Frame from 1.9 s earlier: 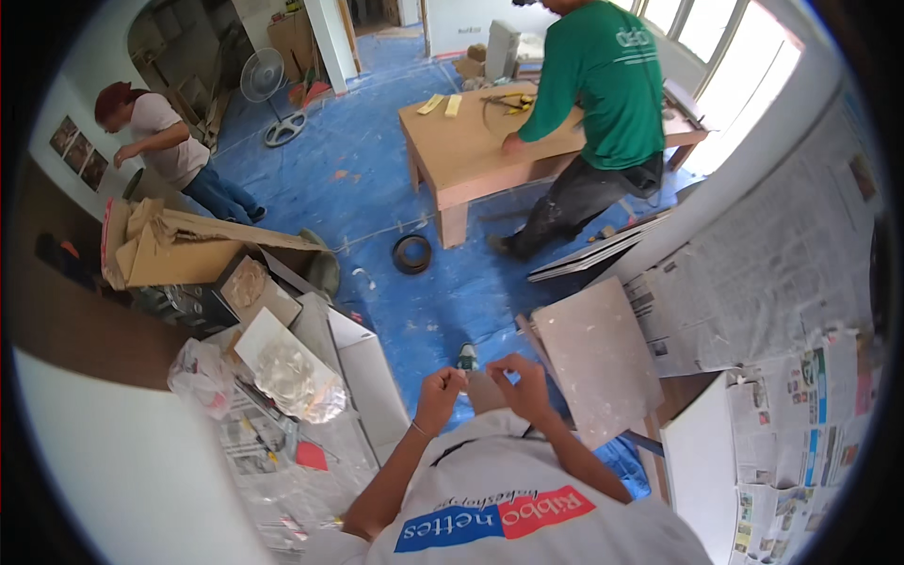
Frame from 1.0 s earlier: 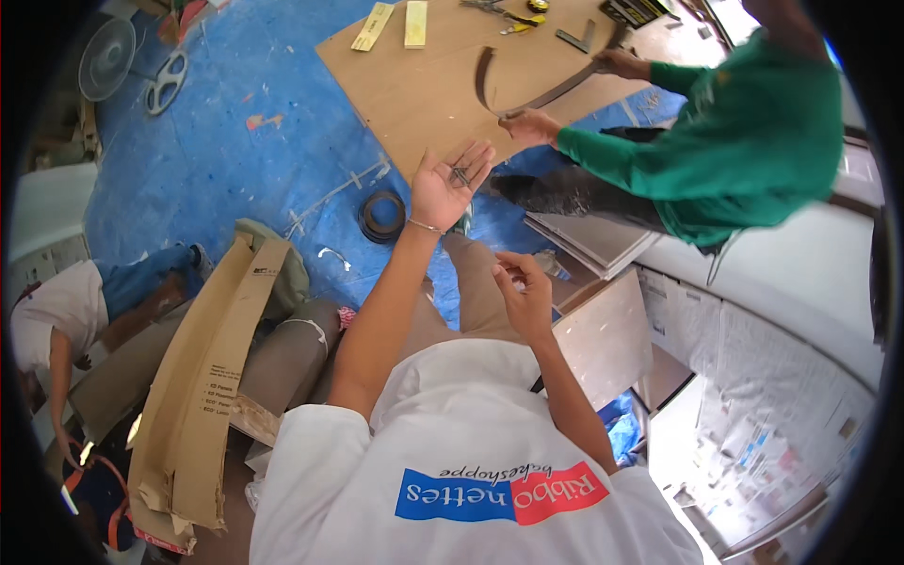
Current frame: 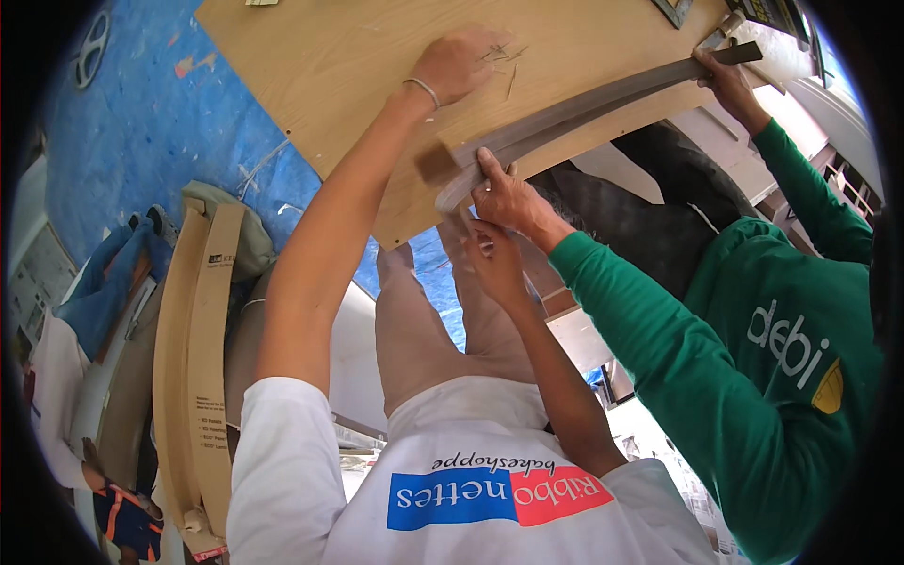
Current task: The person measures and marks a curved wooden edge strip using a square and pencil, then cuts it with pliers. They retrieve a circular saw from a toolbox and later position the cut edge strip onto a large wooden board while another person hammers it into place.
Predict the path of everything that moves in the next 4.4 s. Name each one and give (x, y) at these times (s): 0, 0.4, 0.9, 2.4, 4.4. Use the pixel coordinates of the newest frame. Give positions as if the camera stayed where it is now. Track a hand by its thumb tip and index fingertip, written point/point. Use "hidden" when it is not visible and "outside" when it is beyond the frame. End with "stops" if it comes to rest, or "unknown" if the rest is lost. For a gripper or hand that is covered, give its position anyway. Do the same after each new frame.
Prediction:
long dark brown edge strip: (572, 110) (572, 110) (572, 110) (506, 141) (513, 136)
left hand: (493, 53)/(507, 34) (413, 203)/(390, 156) (503, 189)/(489, 160) (363, 197)/(365, 200) (366, 197)/(369, 198)
right hand: (466, 238)/(468, 225) (447, 239)/(458, 230) (568, 170)/(613, 163) (420, 180)/(431, 177) (389, 255)/(388, 223)

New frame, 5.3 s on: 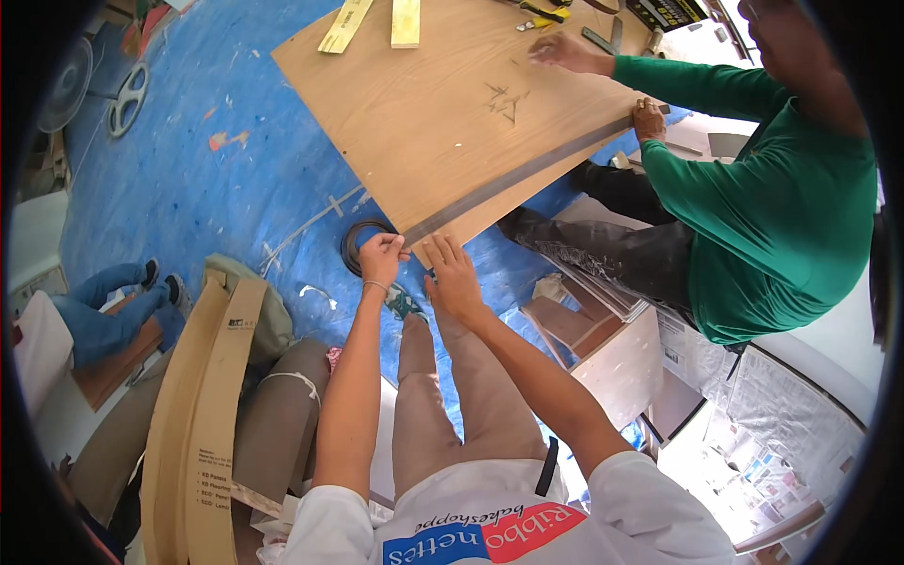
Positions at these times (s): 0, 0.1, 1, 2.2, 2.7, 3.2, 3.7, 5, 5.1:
long dark brown edge strip: (530, 168) (525, 171) (528, 166) (545, 158) (545, 163) (533, 176) (539, 168) stops
left hand: (398, 236)/(398, 240) (399, 235)/(399, 239) (398, 239)/(398, 244) (392, 249)/(389, 254) (386, 259)/(383, 263) (383, 262)/(379, 266) (381, 262)/(378, 266) (387, 257)/(383, 262) (389, 256)/(385, 262)
right hand: (429, 279)/(428, 243) (429, 281)/(428, 246) (425, 286)/(424, 250) (473, 197)/(525, 168) (466, 202)/(517, 173) unknown

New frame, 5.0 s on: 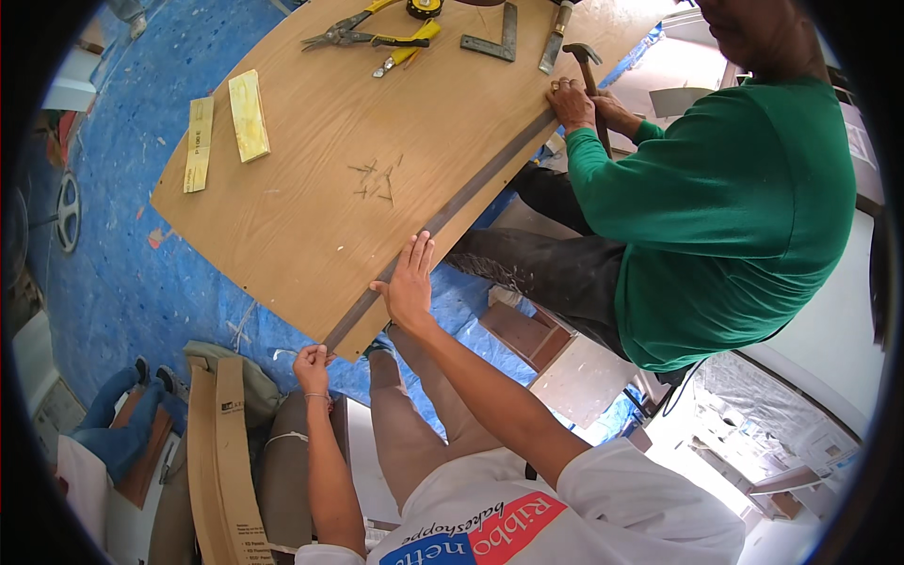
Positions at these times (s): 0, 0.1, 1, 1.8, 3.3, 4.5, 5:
long dark brown edge strip: (446, 213) (446, 214) (433, 226) (451, 206) stops
left hand: (321, 344)/(320, 347) (322, 344)/(321, 347) (323, 338)/(290, 327) (334, 336)/(320, 324) (337, 335)/(323, 325) (345, 341)/(327, 325) (342, 341)/(327, 326)
right hand: (374, 284)/(416, 239) (376, 283)/(418, 237) (389, 272)/(433, 219) (388, 277)/(432, 224) (391, 276)/(433, 222) (396, 278)/(435, 224) (388, 280)/(433, 229)

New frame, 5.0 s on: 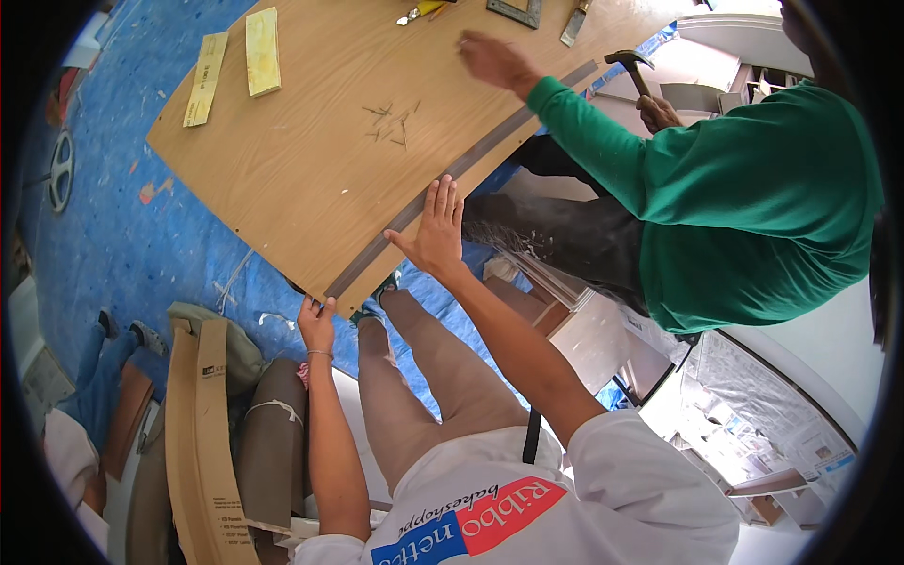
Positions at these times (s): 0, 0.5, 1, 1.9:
long dark brown edge strip: (459, 165) (431, 189) (425, 196) (407, 213)
left hand: (333, 299)/(318, 282) (336, 293)/(324, 279) (342, 284)/(324, 266) (334, 277)/(300, 263)
right hand: (389, 233)/(441, 183) (391, 262)/(431, 226) (363, 275)/(392, 261) (352, 275)/(372, 261)

